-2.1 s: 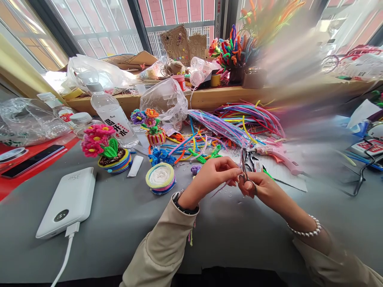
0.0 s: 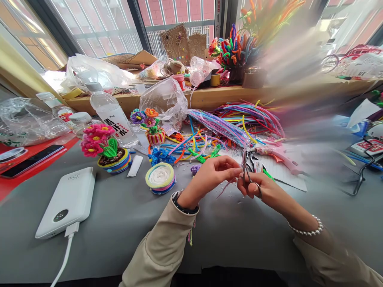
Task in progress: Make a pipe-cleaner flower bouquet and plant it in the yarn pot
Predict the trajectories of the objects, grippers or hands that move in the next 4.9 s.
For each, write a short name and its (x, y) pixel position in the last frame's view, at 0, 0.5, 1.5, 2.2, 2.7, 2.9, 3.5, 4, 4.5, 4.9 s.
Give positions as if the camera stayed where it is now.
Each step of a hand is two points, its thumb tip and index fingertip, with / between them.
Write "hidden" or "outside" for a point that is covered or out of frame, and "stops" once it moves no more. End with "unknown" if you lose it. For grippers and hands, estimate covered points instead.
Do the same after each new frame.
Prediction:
small metal scissors: (247, 173) (246, 172) (246, 171) (247, 167) (248, 170) (248, 170) (249, 167) stops
left hand: (245, 172)/(240, 173) (244, 166)/(238, 168) (245, 172)/(239, 174) (245, 172)/(242, 176) (246, 172)/(241, 173) (246, 174)/(240, 173) (245, 172)/(244, 177) stops
right hand: (252, 187)/(249, 196) (242, 180)/(255, 197) (244, 180)/(250, 195) (252, 182)/(241, 192) (243, 180)/(252, 194) (240, 179)/(251, 196) (254, 180)/(243, 193) (254, 179)/(247, 193) (247, 176)/(252, 192) (254, 182)/(248, 191)

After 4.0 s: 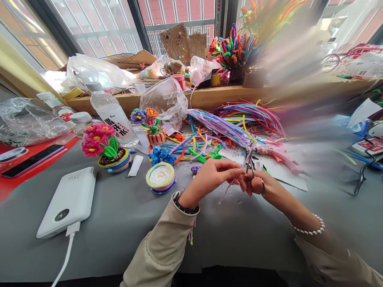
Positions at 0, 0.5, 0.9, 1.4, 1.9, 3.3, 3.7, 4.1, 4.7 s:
small metal scissors: (250, 166) (251, 166) (250, 165) (249, 166) (251, 167) (257, 174) (252, 175) (246, 182) (244, 175)
pale pink pipe cleaner: (230, 185) (230, 184) (228, 183) (224, 181) (229, 181) (236, 170) (241, 178) (245, 185) (233, 167)
left hand: (246, 172)/(245, 177) (245, 172)/(246, 178) (244, 170)/(246, 178) (244, 171)/(241, 175) (244, 169)/(239, 174) (239, 160)/(235, 165) (242, 165)/(241, 173) (249, 173)/(246, 181) (230, 154)/(231, 158)
right hand: (255, 179)/(248, 192) (248, 176)/(253, 192) (254, 181)/(248, 190) (252, 180)/(246, 191) (248, 180)/(246, 194) (235, 184)/(242, 193) (246, 192)/(235, 203) (246, 197)/(233, 204) (247, 185)/(238, 198)

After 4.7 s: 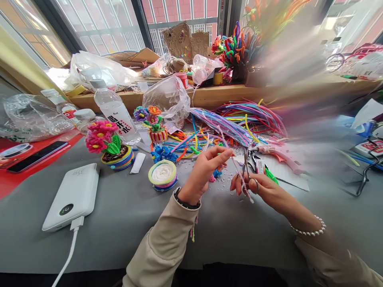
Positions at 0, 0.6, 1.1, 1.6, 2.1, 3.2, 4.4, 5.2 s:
small metal scissors: (246, 174) (243, 194) (241, 186) (240, 184) (240, 192) (236, 185) (240, 190) (239, 185)
pale pink pipe cleaner: (235, 165) (234, 167) (229, 162) (228, 160) (231, 166) (224, 164) (228, 165) (230, 165)
left hand: (232, 152)/(233, 157) (236, 156)/(235, 162) (229, 151)/(228, 156) (226, 149)/(224, 153) (232, 154)/(229, 161) (221, 145)/(221, 148) (226, 147)/(225, 154) (227, 147)/(226, 153)
right hand: (249, 183)/(239, 196) (257, 216)/(240, 221) (243, 197)/(247, 213) (239, 192)/(249, 208) (244, 204)/(243, 213) (236, 194)/(246, 207) (244, 198)/(242, 210) (246, 196)/(241, 210)

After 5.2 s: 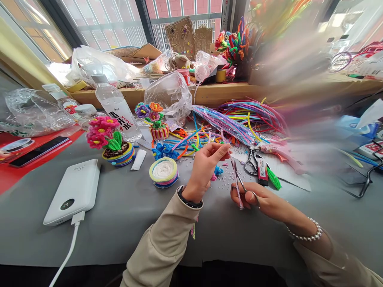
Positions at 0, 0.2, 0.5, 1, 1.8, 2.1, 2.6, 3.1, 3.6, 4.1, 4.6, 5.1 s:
small metal scissors: (241, 183) (241, 180) (243, 183) (238, 186) (240, 182) (241, 180) (251, 170) (259, 177) (260, 174) (244, 193) (241, 190) (241, 189)
left hand: (230, 145)/(228, 151) (230, 146)/(228, 150) (229, 145)/(227, 151) (238, 150)/(234, 157) (232, 146)/(230, 151) (231, 146)/(229, 151) (228, 144)/(225, 148) (225, 141)/(224, 148) (243, 158)/(239, 163) (236, 152)/(231, 159) (238, 152)/(228, 162) (237, 148)/(229, 162)
right hand: (248, 194)/(242, 208) (244, 187)/(247, 204) (254, 196)/(239, 207) (249, 200)/(246, 211) (250, 193)/(243, 208) (252, 188)/(243, 209) (241, 181)/(239, 196) (241, 187)/(244, 198) (244, 180)/(245, 193) (249, 211)/(242, 220) (251, 210)/(241, 212) (251, 208)/(245, 218)

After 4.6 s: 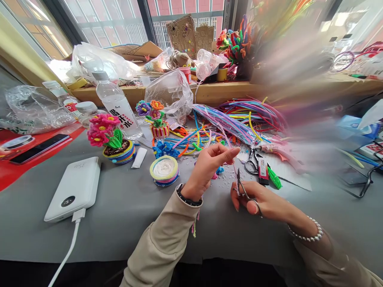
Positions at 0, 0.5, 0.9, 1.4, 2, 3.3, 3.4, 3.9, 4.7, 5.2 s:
small metal scissors: (242, 189) (242, 188) (241, 185) (232, 164) (232, 167) (231, 167) (230, 167) (233, 164) (240, 162) (252, 157)
pale pink pipe cleaner: (233, 162) (233, 161) (228, 154) (227, 138) (227, 143) (229, 145) (229, 146) (228, 142) (228, 140) (235, 143)
left hand: (239, 151)/(229, 161) (238, 148)/(231, 161) (231, 141)/(224, 156) (231, 128)/(219, 139) (235, 132)/(222, 143) (239, 135)/(224, 145) (240, 135)/(225, 145) (237, 131)/(224, 143) (231, 128)/(231, 136) (241, 140)/(239, 140)
right hand: (252, 209)/(241, 211) (252, 206)/(246, 217) (245, 194)/(248, 211) (245, 168)/(232, 186) (237, 171)/(235, 189) (236, 173)/(233, 190) (233, 173)/(233, 190) (230, 169)/(237, 187) (237, 167)/(233, 182) (235, 160)/(236, 167)

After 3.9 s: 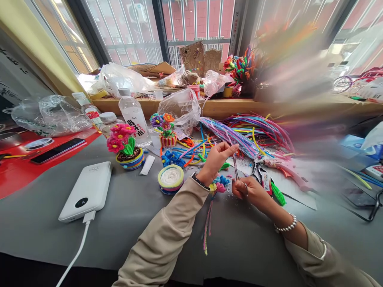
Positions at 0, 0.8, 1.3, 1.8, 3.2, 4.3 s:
small metal scissors: (238, 176) (244, 175) (256, 171) (254, 172) (243, 182) (237, 184)
pale pink pipe cleaner: (233, 155) (233, 153) (240, 157) (234, 158) (237, 164) (227, 145)
left hand: (242, 146)/(230, 155) (236, 142)/(236, 150) (246, 154)/(243, 154) (228, 137)/(229, 141) (239, 147)/(238, 150) (219, 131)/(221, 132)
right hand: (235, 181)/(242, 200) (241, 180)/(238, 195) (239, 173)/(241, 180) (239, 176)/(246, 185) (241, 190)/(250, 212) (240, 187)/(241, 190)

